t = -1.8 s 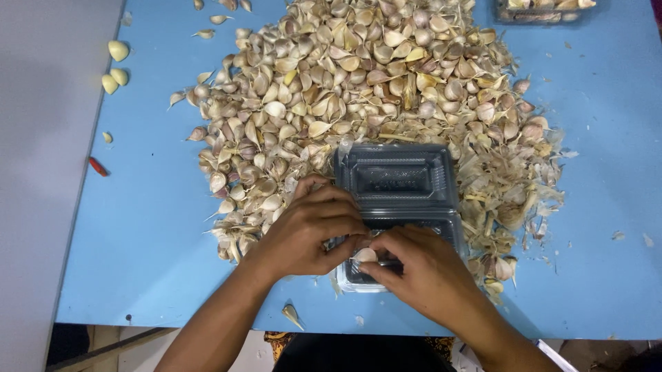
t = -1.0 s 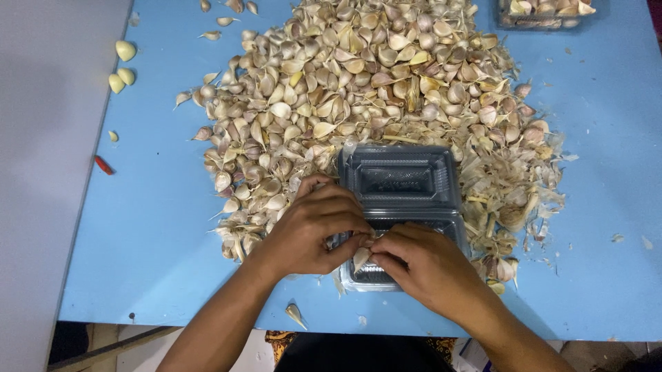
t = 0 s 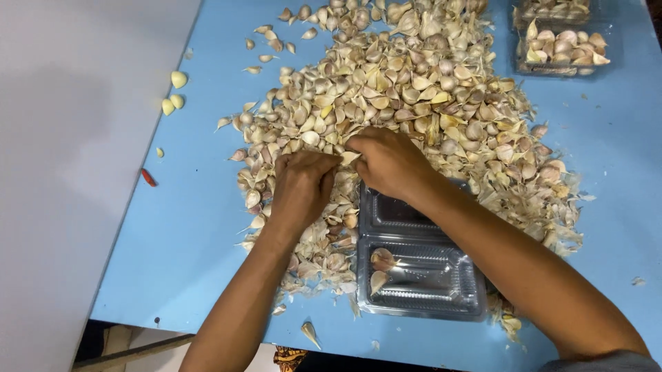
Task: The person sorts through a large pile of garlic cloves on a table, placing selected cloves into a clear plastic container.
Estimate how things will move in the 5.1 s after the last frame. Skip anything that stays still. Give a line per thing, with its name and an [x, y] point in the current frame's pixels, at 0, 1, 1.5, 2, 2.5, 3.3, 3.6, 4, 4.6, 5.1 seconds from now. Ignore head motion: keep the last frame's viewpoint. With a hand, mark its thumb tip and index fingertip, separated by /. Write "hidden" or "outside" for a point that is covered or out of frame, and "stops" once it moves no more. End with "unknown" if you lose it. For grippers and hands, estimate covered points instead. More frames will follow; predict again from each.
small yellowish garlic clove: hidden hidden hidden [406, 272] hidden hidden hidden [401, 258] stops
cream pointed garlic clove: [350, 158] [410, 247] [410, 251] [413, 249] [425, 258] [422, 266] stops
left hand: [333, 174]/[343, 166] [400, 253]/[407, 242] [399, 253]/[408, 250] [404, 255]/[411, 250] [424, 273]/[405, 277] [413, 256]/[409, 256] [417, 260]/[409, 256] [379, 229]/[374, 216] [337, 171]/[341, 158] [333, 164]/[341, 154]
right hand: [359, 167]/[351, 155] [421, 252]/[411, 240] [425, 254]/[418, 250] [434, 253]/[426, 254] [441, 269]/[439, 265] [430, 266]/[431, 262] [425, 264]/[434, 263] [425, 254]/[429, 239] [366, 153]/[364, 140] [356, 159]/[354, 146]

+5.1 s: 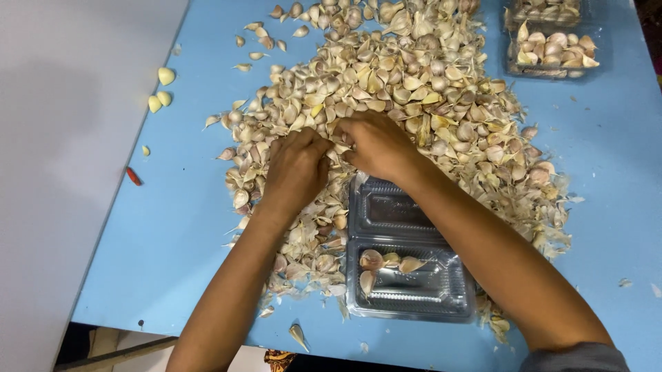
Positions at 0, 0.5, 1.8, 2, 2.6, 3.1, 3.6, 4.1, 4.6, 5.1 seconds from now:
tan garlic clove: hidden hidden [386, 188] [420, 225] [439, 263] [440, 267] [430, 268] [428, 268] [428, 269] hidden
small brownish garlic clove: hidden hidden hidden hidden [358, 209] [417, 263] hidden hidden hidden hidden
left hand: [324, 163]/[331, 154] [325, 177]/[335, 168] [330, 186]/[342, 184] [334, 186]/[336, 175] [361, 211]/[367, 208] [415, 270]/[405, 274] [413, 271]/[395, 279] [391, 279]/[391, 281] [410, 276]/[398, 285] [409, 286]/[412, 293]
right hand: [346, 159]/[345, 146] [344, 168]/[342, 158] [392, 195]/[383, 186] [423, 239]/[420, 223] [435, 274]/[429, 258] [435, 273]/[437, 265] [429, 277]/[434, 271] stops

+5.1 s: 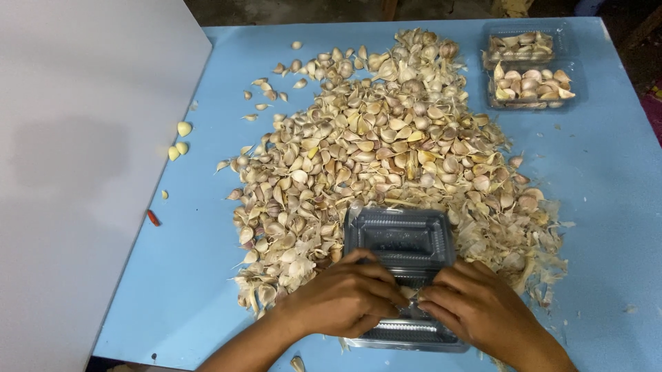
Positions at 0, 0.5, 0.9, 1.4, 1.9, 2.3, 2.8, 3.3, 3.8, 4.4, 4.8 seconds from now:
beige wedge-shaped garlic clove: hidden hidden hidden hidden hidden hidden [367, 165] [425, 216] [424, 261] [412, 310] [406, 308]
left hand: [393, 312]/[399, 320] [386, 310]/[397, 319] [389, 300]/[395, 312] [366, 252]/[369, 248] [327, 212]/[334, 201] [327, 210]/[335, 202] [328, 210]/[334, 202] [334, 215]/[339, 207] stops
right hand: [417, 307]/[423, 298] [419, 307]/[420, 300] [415, 307]/[418, 299] [416, 310]/[412, 286] [384, 188]/[381, 182] [369, 166]/[365, 157] [375, 176]/[371, 169] [420, 224]/[417, 211] [431, 266]/[423, 265] [411, 310]/[412, 310] [410, 310]/[421, 314]

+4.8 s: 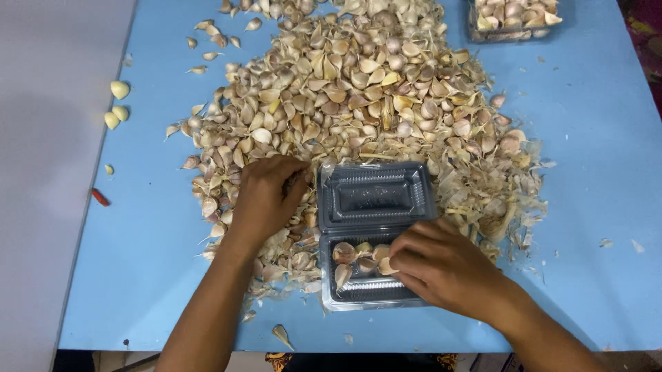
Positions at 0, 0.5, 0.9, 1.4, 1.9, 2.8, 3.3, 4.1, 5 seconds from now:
pinkish beige garlic clove: hidden hidden hidden [337, 96] [356, 126] [369, 276] stops
left hand: [308, 173]/[310, 166] [307, 176]/[308, 165] [306, 176]/[306, 166] [303, 179]/[307, 170] [303, 181]/[308, 170] [308, 179]/[308, 166] [308, 179]/[308, 167] [304, 180]/[309, 170] [347, 152]/[347, 135]
right hand: [390, 269]/[402, 272] [390, 282]/[391, 278] [364, 223]/[369, 205] [340, 109]/[338, 94] [363, 129]/[358, 122] [378, 277]/[377, 283] [379, 287]/[377, 287] [365, 129]/[367, 114] [359, 127]/[369, 113]

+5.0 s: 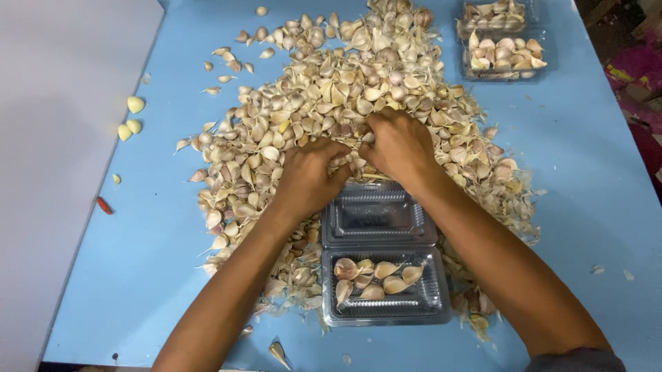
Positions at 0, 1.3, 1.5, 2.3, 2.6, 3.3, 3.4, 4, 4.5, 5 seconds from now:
orange-tan garlic clove: hidden [382, 272] [378, 290] [363, 303] [364, 304] [364, 304] [363, 303] [357, 303] stops
left hand: [351, 172]/[352, 157] [380, 282]/[387, 270] [379, 300]/[381, 288] [358, 302]/[362, 302] [360, 305]/[362, 301] [361, 310]/[367, 304] [363, 311]/[365, 303] [340, 268]/[339, 251] [325, 169]/[332, 155] [342, 150]/[350, 139]
right hand: [362, 151]/[371, 139] [383, 282]/[384, 272] [382, 295]/[383, 293] [374, 320]/[369, 305] [377, 317]/[377, 296] [383, 310]/[382, 294] [381, 310]/[383, 292] [393, 237]/[392, 223] [379, 130]/[377, 115] [358, 123]/[362, 104]

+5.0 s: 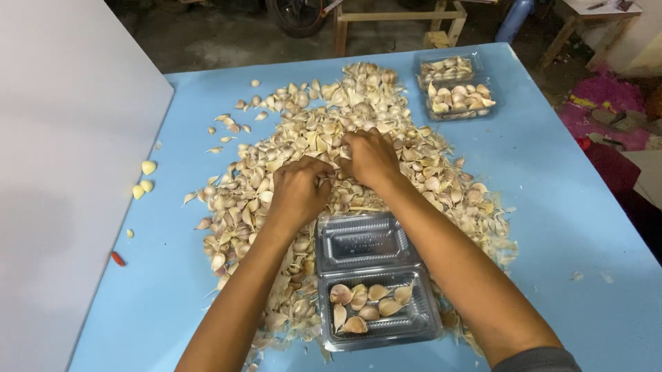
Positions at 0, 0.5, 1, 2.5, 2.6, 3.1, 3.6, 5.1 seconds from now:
whitish garlic clove: [344, 152] [347, 173] [354, 219] [376, 324] stops
left hand: [329, 188]/[335, 178] [345, 191]/[345, 170] [346, 232]/[346, 213] [360, 333]/[361, 324] [362, 333]/[362, 323] [362, 334]/[365, 325] [357, 327]/[361, 316] [347, 197]/[353, 182]
right hand: [342, 165]/[343, 149] [343, 188]/[345, 165] [349, 233]/[355, 211] [381, 325]/[376, 318] [382, 325]/[375, 317] [379, 324]/[374, 317] [380, 319]/[378, 313] [362, 185]/[357, 180]

